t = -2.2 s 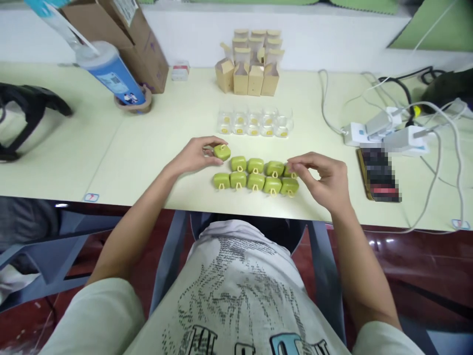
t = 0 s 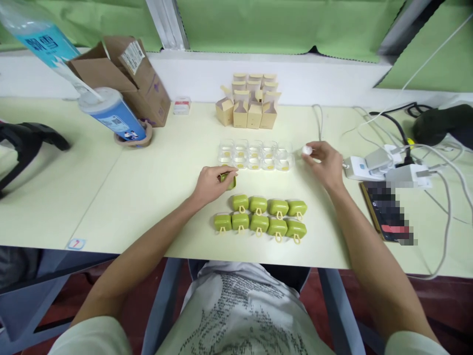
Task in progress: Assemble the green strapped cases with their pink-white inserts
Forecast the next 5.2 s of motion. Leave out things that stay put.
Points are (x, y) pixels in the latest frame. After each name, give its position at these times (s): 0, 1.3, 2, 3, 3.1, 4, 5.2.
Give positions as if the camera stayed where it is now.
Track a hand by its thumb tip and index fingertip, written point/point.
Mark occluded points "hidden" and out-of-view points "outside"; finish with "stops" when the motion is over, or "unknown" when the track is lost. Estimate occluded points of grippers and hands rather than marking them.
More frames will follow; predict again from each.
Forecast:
green strapped case: (240, 203) (250, 189) (264, 169) (256, 177) (257, 178) (250, 187) hidden
pink-white insert: hidden hidden (269, 172) (266, 178) (288, 164) (309, 152) (310, 154)
left hand: (236, 172)/(239, 173) (230, 177)/(238, 175) (263, 173)/(266, 161) (251, 177)/(263, 168) (251, 178)/(261, 172) (248, 179)/(254, 179) (264, 199)/(267, 198)
right hand: (303, 153)/(307, 146) (253, 190)/(253, 184) (271, 180)/(267, 162) (265, 182)/(264, 174) (285, 168)/(286, 158) (305, 160)/(308, 146) (284, 174)/(275, 171)

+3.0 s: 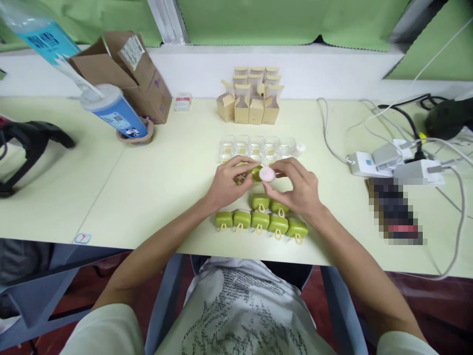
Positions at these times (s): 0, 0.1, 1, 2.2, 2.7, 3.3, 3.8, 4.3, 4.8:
green strapped case: (256, 174) (257, 175) (251, 184) hidden (244, 191) stops
green strapped case: (260, 202) (260, 202) (260, 202) (265, 197) (263, 177) (257, 182) (257, 181) (264, 188) (264, 186)
pink-white insert: (267, 175) (289, 160) (311, 148) stops
pink-white insert: hidden hidden hidden hidden (271, 180) (266, 182) (262, 184) (335, 145) (323, 150)
left hand: (251, 174)/(263, 164) (251, 175)/(261, 169) (249, 176)/(254, 176) (264, 196)/(267, 195) (255, 176)/(261, 166) (256, 189)/(270, 172) (254, 183)/(271, 167) (264, 199)/(269, 180) (262, 193)/(263, 181)
right hand: (265, 179)/(264, 170) (285, 165)/(287, 154) (307, 156)/(310, 142) (285, 170)/(275, 168) (265, 185)/(268, 173) (269, 185)/(255, 184) (265, 187)/(258, 177) (328, 145)/(334, 143) (318, 156)/(324, 146)

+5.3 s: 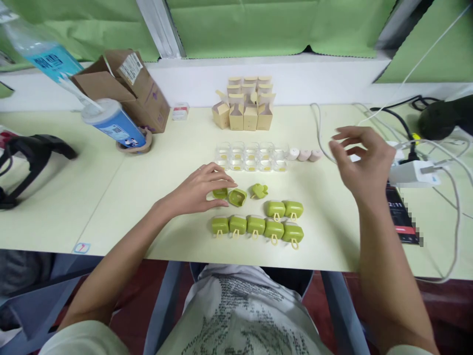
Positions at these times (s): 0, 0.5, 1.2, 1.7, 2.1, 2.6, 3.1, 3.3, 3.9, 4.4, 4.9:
green strapped case: (236, 197) (238, 183) (237, 182) (236, 181) (227, 189) (236, 179) stops
green strapped case: (259, 191) (251, 180) stops
green strapped case: (276, 209) (276, 209) (276, 209) (277, 198) (270, 204) (256, 202) (254, 199) (252, 200) (254, 185) (250, 186) (261, 188)
pink-white insert: hidden hidden hidden hidden hidden hidden (259, 200) (259, 198) (260, 188) (253, 191) (310, 156)
left hand: (231, 203)/(239, 186) (239, 192)/(243, 177) (249, 188)/(256, 186) (240, 174)/(246, 174) (243, 181)/(248, 181) (248, 192)/(256, 192) (253, 209)/(264, 197) (249, 203)/(260, 198) (256, 195)/(264, 174) (246, 190)/(260, 175) (255, 197)/(266, 186)
right hand: (328, 142)/(333, 130) (257, 189)/(247, 175) (271, 193)/(271, 191) (271, 196)/(264, 193) (271, 211)/(264, 198) (272, 211)/(262, 197) (267, 192)/(265, 193) (272, 183)/(269, 185) (264, 193)/(254, 181) (258, 196)/(248, 186) (304, 159)/(309, 151)

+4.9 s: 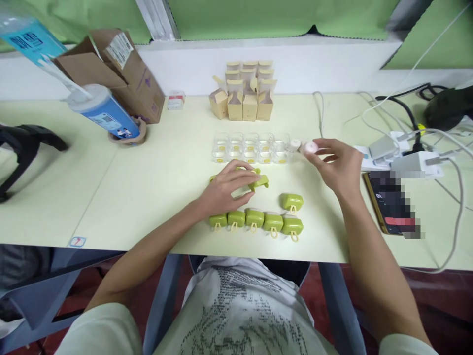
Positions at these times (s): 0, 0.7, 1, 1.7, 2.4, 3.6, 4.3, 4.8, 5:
green strapped case: (259, 181) (262, 190) (262, 192) (265, 179) stops
green strapped case: (292, 201) (292, 201) (292, 201) (270, 202) (268, 179) (248, 180) (249, 177) (230, 178) (230, 154)
pink-white insert: (310, 148) (297, 152) stops
pink-white insert: hidden hidden hidden hidden hidden (252, 185) (311, 153) stops
left hand: (253, 190)/(264, 179) (251, 195)/(263, 191) (253, 196)/(263, 190) (257, 197)/(263, 193) (258, 197)/(269, 171) (244, 186)/(254, 172) (242, 181)/(256, 170) (240, 175)/(252, 162) (227, 163)/(232, 148)
right hand: (304, 152)/(309, 143) (293, 158)/(295, 150) (296, 170)/(301, 172) (275, 205)/(266, 196) (263, 194)/(270, 174) (260, 196)/(250, 194) (308, 157)/(309, 150) (314, 161)/(313, 146) (320, 147)/(318, 144)

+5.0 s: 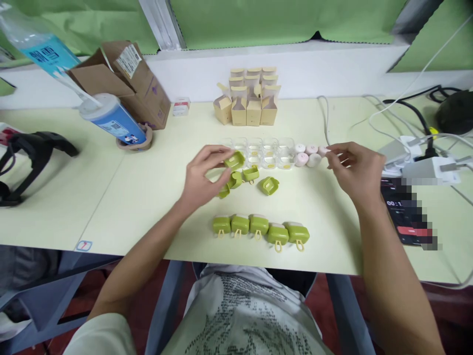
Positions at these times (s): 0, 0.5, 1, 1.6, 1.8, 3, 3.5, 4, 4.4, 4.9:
green strapped case: (234, 161) (215, 178) (211, 181) stops
green strapped case: (298, 234) (299, 232) (260, 206) (256, 212) (256, 217) (240, 196) (249, 198) (253, 194) stops
green strapped case: (278, 235) (278, 235) (278, 235) (278, 235) (278, 235) (278, 235) (278, 235) (278, 235) (290, 225) (264, 200)
pink-white insert: hidden hidden (268, 205) (267, 219) (267, 226) (330, 160) (327, 160) (327, 164) stops
left hand: (231, 169)/(236, 154) (214, 182)/(213, 175) (265, 225)/(263, 189) (262, 217)/(265, 200) (259, 219)/(266, 204) (243, 203)/(245, 183) (250, 206)/(253, 188) (248, 223)/(252, 213) (266, 233)/(266, 222) (271, 219)/(265, 199)
right hand: (326, 152)/(323, 149) (298, 241)/(292, 229) (272, 221)/(260, 207) (268, 218)/(261, 203) (270, 221)/(262, 209) (329, 164)/(335, 155) (324, 166)/(329, 154) (318, 184)/(322, 177) (282, 234)/(280, 221) (271, 217)/(268, 200)

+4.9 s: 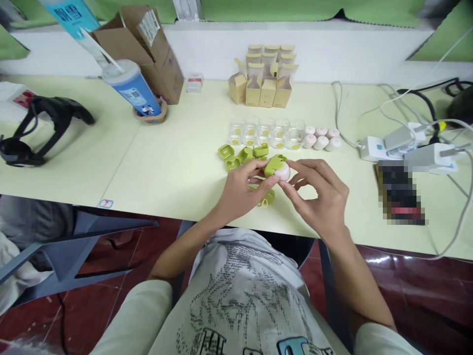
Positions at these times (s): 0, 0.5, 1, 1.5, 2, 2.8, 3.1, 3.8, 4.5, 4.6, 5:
green strapped case: (275, 166) (265, 173) (262, 179) (265, 178) (268, 177) (252, 159) (253, 160) (269, 169) (301, 165) (295, 164) (293, 170)
green strapped case: (268, 196) (268, 196) (268, 196) (268, 196) (268, 196) (268, 196) (268, 196) (268, 196) (270, 197) (269, 197) (271, 176)
pink-white insert: (283, 173) (273, 178) (271, 183) (271, 186) (279, 180) (312, 151) stops
left hand: (280, 180)/(275, 166) (275, 179)/(271, 163) (267, 177)/(270, 174) (264, 178)/(271, 181) (275, 188)/(280, 168) (254, 169)/(255, 151) (255, 169)/(258, 152) (268, 181)/(272, 162) (266, 207)/(282, 190) (262, 202)/(279, 192) (279, 185)/(271, 166)
right hand: (280, 181)/(279, 164) (272, 185)/(266, 163) (271, 187)/(263, 173) (269, 186)/(265, 176) (271, 185)/(274, 168) (310, 149)/(312, 148) (308, 149)/(310, 147) (274, 174)/(271, 162) (305, 166)/(305, 160) (300, 167)/(299, 160) (300, 165)/(307, 152)

